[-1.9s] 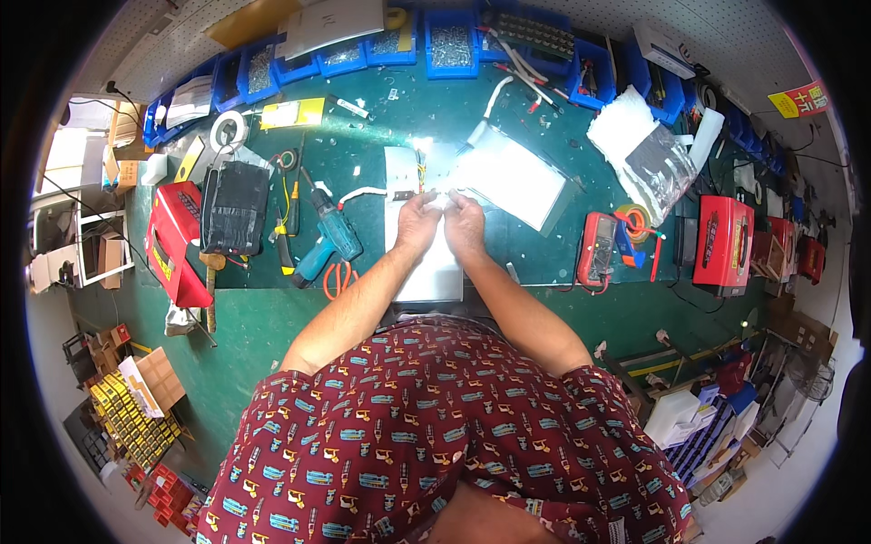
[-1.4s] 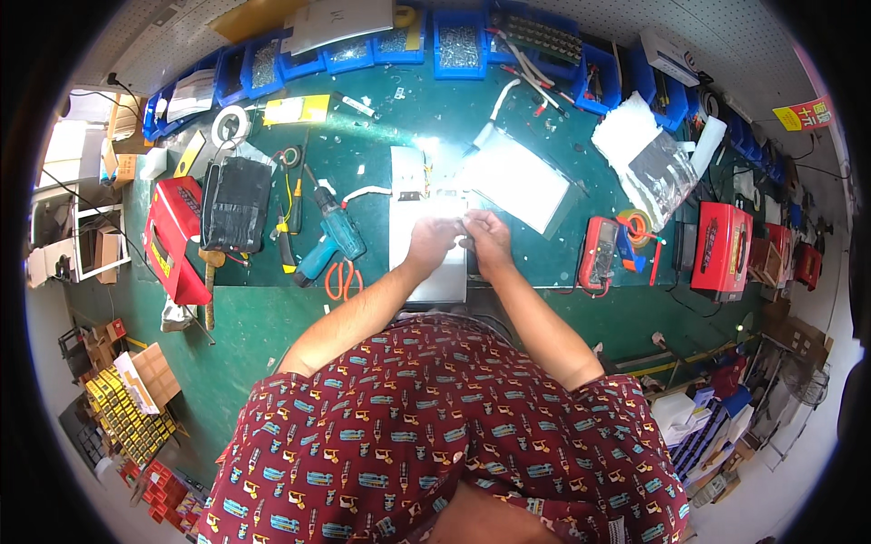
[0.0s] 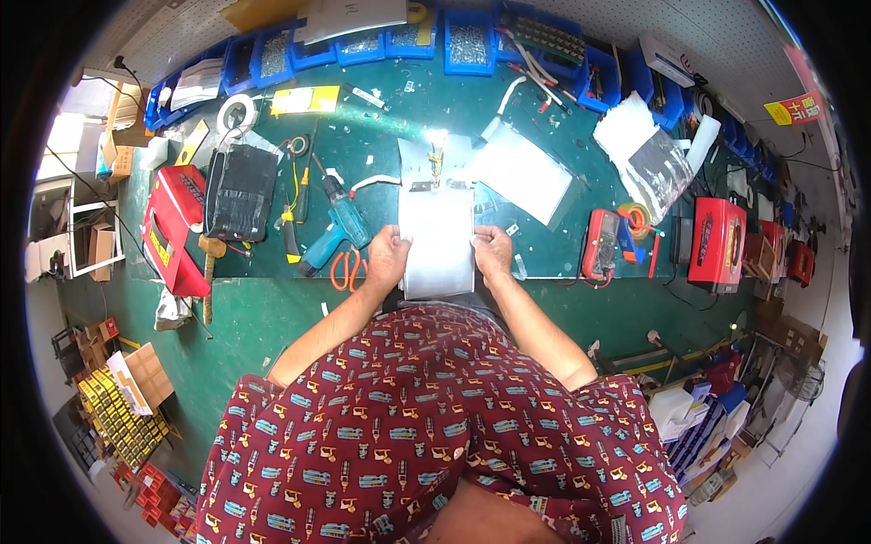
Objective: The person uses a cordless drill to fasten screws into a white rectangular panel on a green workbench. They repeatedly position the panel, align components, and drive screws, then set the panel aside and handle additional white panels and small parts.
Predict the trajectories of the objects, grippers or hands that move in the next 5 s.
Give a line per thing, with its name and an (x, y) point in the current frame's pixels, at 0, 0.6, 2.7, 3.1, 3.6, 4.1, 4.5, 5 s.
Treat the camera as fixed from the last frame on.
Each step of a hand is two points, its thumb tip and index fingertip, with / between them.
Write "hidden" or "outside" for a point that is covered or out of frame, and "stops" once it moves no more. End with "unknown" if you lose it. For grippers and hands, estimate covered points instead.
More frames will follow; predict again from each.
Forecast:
silver pouch battery cell: (438, 242) (443, 238) (512, 264) (519, 261) (534, 261) stops
red multimeter probe: hidden hidden (566, 277) (552, 271) (523, 258) (502, 231) (509, 228) (512, 225)
black multimeter probe: hidden hidden hidden (565, 274) (535, 262) (553, 242) stops
left hand: (410, 240)/(403, 236) (405, 233)/(408, 224) (487, 260)/(481, 259) (496, 256)/(484, 243) (525, 249)/(524, 247) (510, 234)/(507, 228) stops
right hand: (476, 240)/(475, 232) (462, 240)/(465, 226) (555, 270)/(559, 279) (567, 291)/(561, 294) (538, 280)/(529, 280) (558, 253)/(551, 264) (562, 251)/(555, 265) (562, 252)/(558, 269)

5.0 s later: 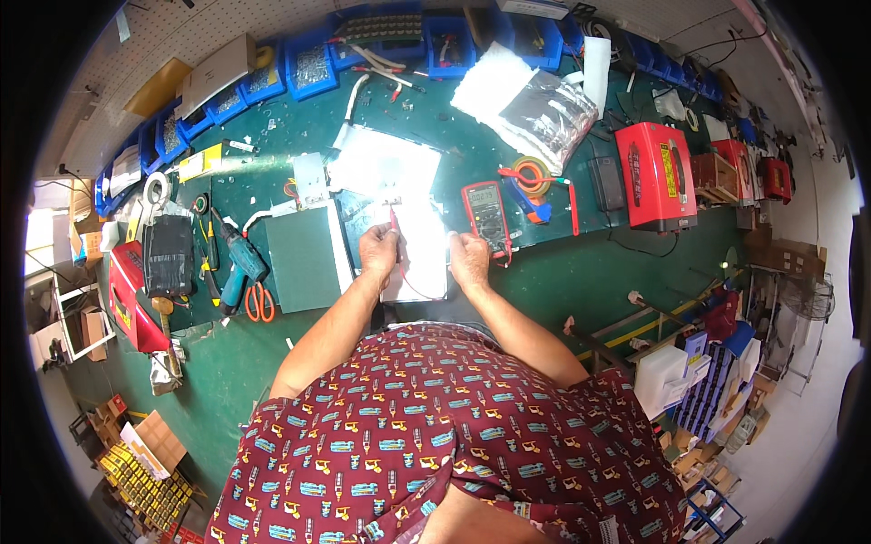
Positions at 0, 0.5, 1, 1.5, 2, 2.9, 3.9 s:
silver pouch battery cell: (415, 253) (415, 253) (412, 254) (396, 240) (379, 254) (399, 268) (405, 278)
grey insulating paper strip: hidden hidden hidden hidden (408, 219) (439, 243) (441, 255)
red multimeter probe: (395, 222) (427, 232) (437, 220) (451, 212) hidden hidden hidden
black multimeter probe: (445, 226) (436, 231) (450, 223) (460, 206) hidden hidden hidden
left hand: (396, 231)/(398, 229) (424, 238)/(427, 236) (396, 242)/(372, 232) (381, 224)/(383, 216) (361, 226)/(366, 219) (400, 217)/(401, 222) (410, 233)/(412, 235)
right hand: (453, 234)/(456, 253) (440, 237)/(435, 250) (434, 235)/(449, 238) (445, 227)/(458, 213) (416, 184)/(412, 165) (432, 178)/(413, 184) (451, 214)/(440, 212)

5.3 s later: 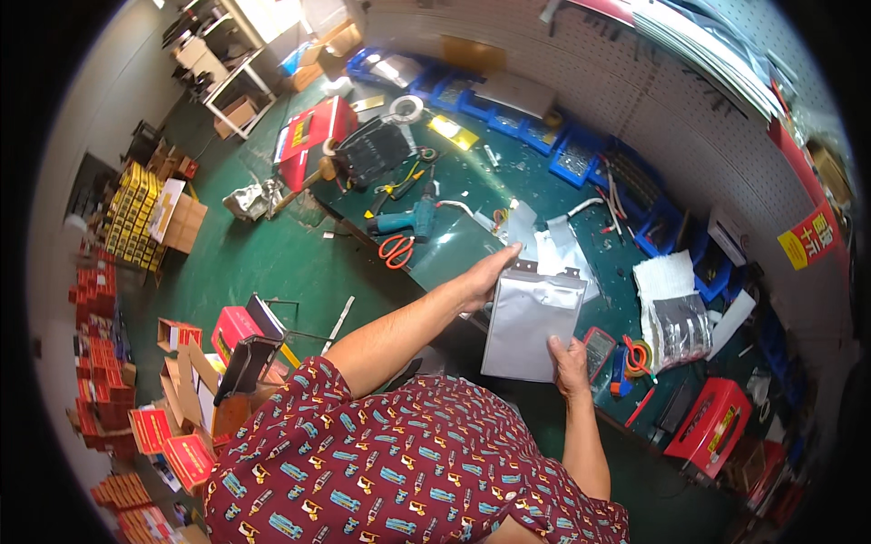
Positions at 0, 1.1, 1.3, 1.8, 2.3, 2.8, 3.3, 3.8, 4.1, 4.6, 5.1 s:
silver pouch battery cell: (533, 324) (393, 268) (386, 279) (395, 282) (400, 289) (391, 283) (393, 280) (392, 326) (398, 319) (402, 329) (182, 243)
grey insulating paper strip: hidden (390, 282) (382, 288) (380, 279) (370, 283) (376, 261) (379, 264) (300, 278) (352, 315) (372, 333) (213, 288)
left hand: (523, 251)/(536, 269) (404, 285)/(412, 277) (397, 290)/(402, 282) (388, 278)/(400, 273) (379, 282)/(390, 281) (382, 261)/(391, 270) (381, 262)/(390, 274) (298, 277)/(304, 277) (356, 310)/(361, 306) (376, 336)/(387, 332) (211, 285)/(221, 283)
right hand: (552, 338)/(546, 332) (417, 293)/(420, 305) (413, 302)/(417, 315) (392, 306)/(410, 319) (380, 311)/(399, 326) (379, 292)/(390, 309) (376, 294)/(394, 310) (409, 326)/(419, 345) (428, 320)/(439, 345) (430, 289)/(444, 308) (427, 326)/(430, 332)

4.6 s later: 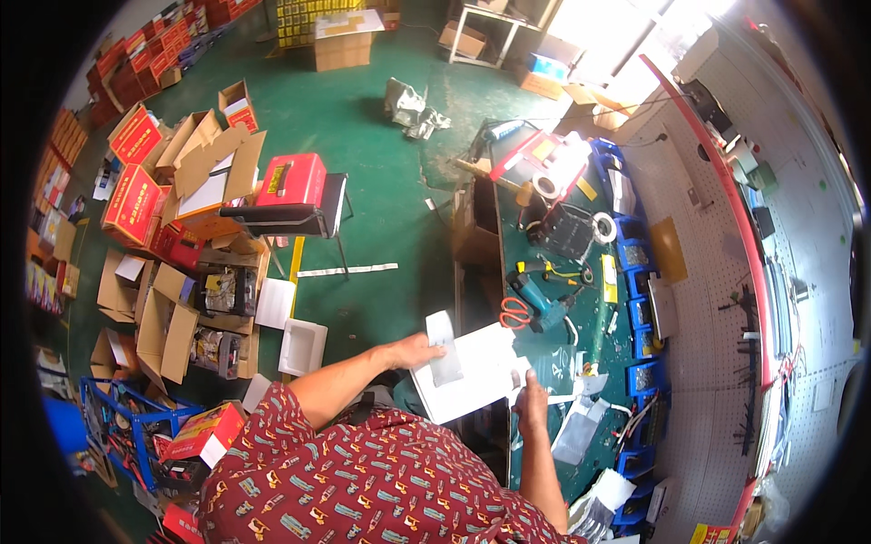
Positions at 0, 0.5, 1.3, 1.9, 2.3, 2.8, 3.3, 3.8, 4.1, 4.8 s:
silver pouch battery cell: (471, 371) (377, 79) (368, 109) stops
silver pouch battery cell with handwritten number: (663, 307) (663, 307) (663, 307) (663, 307) (663, 307) (663, 307) (663, 307) (663, 306) (667, 308) (544, 332)
grey insulating paper strip: (444, 347) (349, 141) (480, 372) (539, 450) (597, 488) (596, 480) stops
left hand: (445, 353)/(447, 354) (353, 138)/(360, 147) (476, 373)/(481, 371) (480, 416)/(475, 418) (498, 426)/(493, 428) (519, 395)/(513, 397) (635, 316)/(631, 319) (649, 307)/(646, 308) (648, 299)/(649, 300) (534, 295)/(529, 307)
right hand: (526, 374)/(518, 393) (482, 384)/(477, 388) (479, 389)/(475, 392) (529, 463)/(525, 461) (577, 496)/(579, 495) (547, 447)/(543, 445) (505, 469)/(504, 465) (494, 461)/(494, 459) (508, 458)/(510, 456) (524, 456)/(528, 454)

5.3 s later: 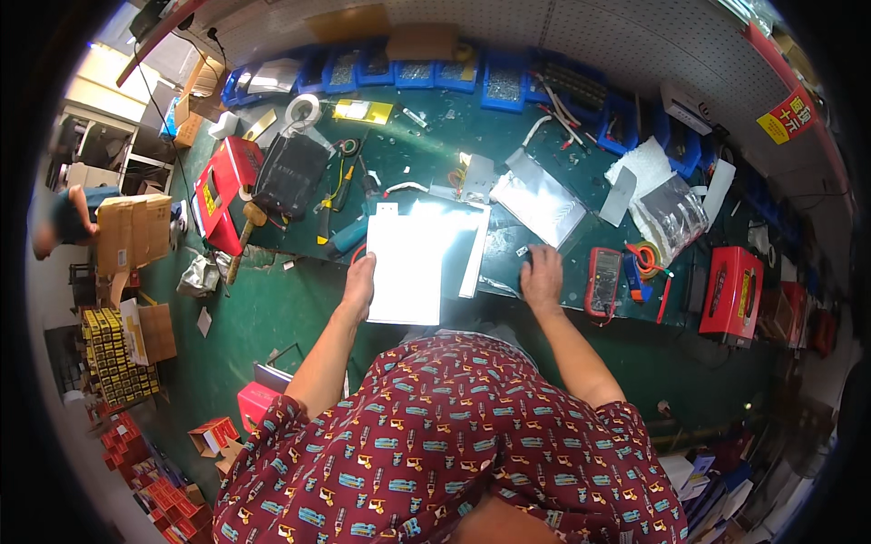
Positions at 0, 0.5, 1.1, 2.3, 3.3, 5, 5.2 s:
silver pouch battery cell with handwritten number: (404, 268) (393, 258) (389, 260) (407, 267) (438, 262) (510, 279) (496, 254)
left hand: (371, 253)/(385, 256) (368, 244)/(380, 249) (369, 244)/(382, 252) (389, 252)/(397, 260) (415, 251)/(426, 258) (488, 287)/(483, 243) (493, 264)/(500, 249)
right hand: (525, 266)/(530, 247) (444, 284)/(441, 252) (459, 288)/(453, 256) (465, 202)/(468, 199) (465, 268)/(463, 264) (527, 289)/(526, 283) (495, 284)/(494, 267)

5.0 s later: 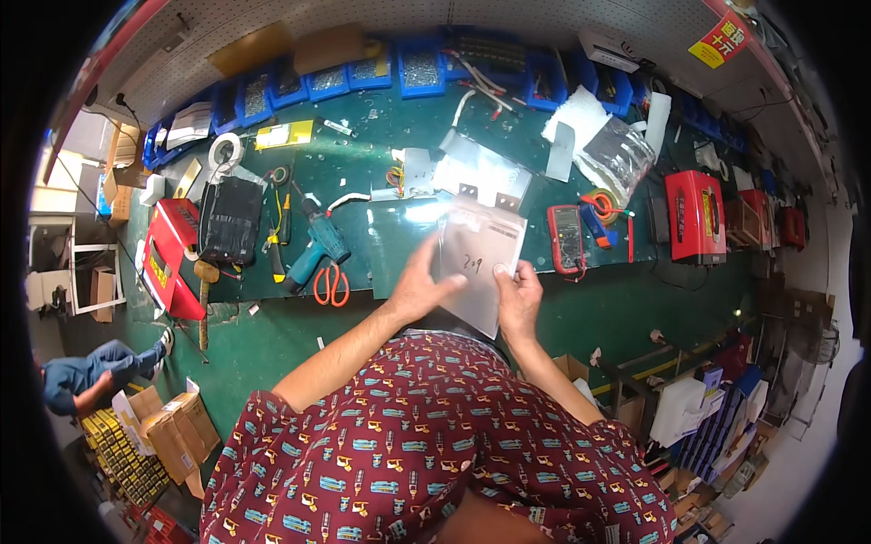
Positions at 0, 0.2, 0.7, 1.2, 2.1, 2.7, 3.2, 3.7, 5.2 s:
silver pouch battery cell with handwritten number: (478, 265) (458, 245) (424, 266) (433, 278) (437, 279) (464, 288) (534, 323) (585, 370) (551, 349)
left hand: (457, 278)/(438, 235) (456, 255)/(458, 237) (410, 265)/(412, 260) (401, 256)/(404, 262) (412, 235)/(416, 229) (451, 274)/(453, 262) (531, 311)/(527, 298) (601, 366)/(590, 359) (543, 227)/(540, 224)
right hand: (496, 268)/(493, 263) (464, 274)/(458, 257) (450, 264)/(449, 253) (453, 269)/(453, 260) (459, 272)/(457, 262) (487, 286)/(488, 277) (551, 322)/(546, 315) (590, 376)/(586, 371) (559, 357)/(552, 357)

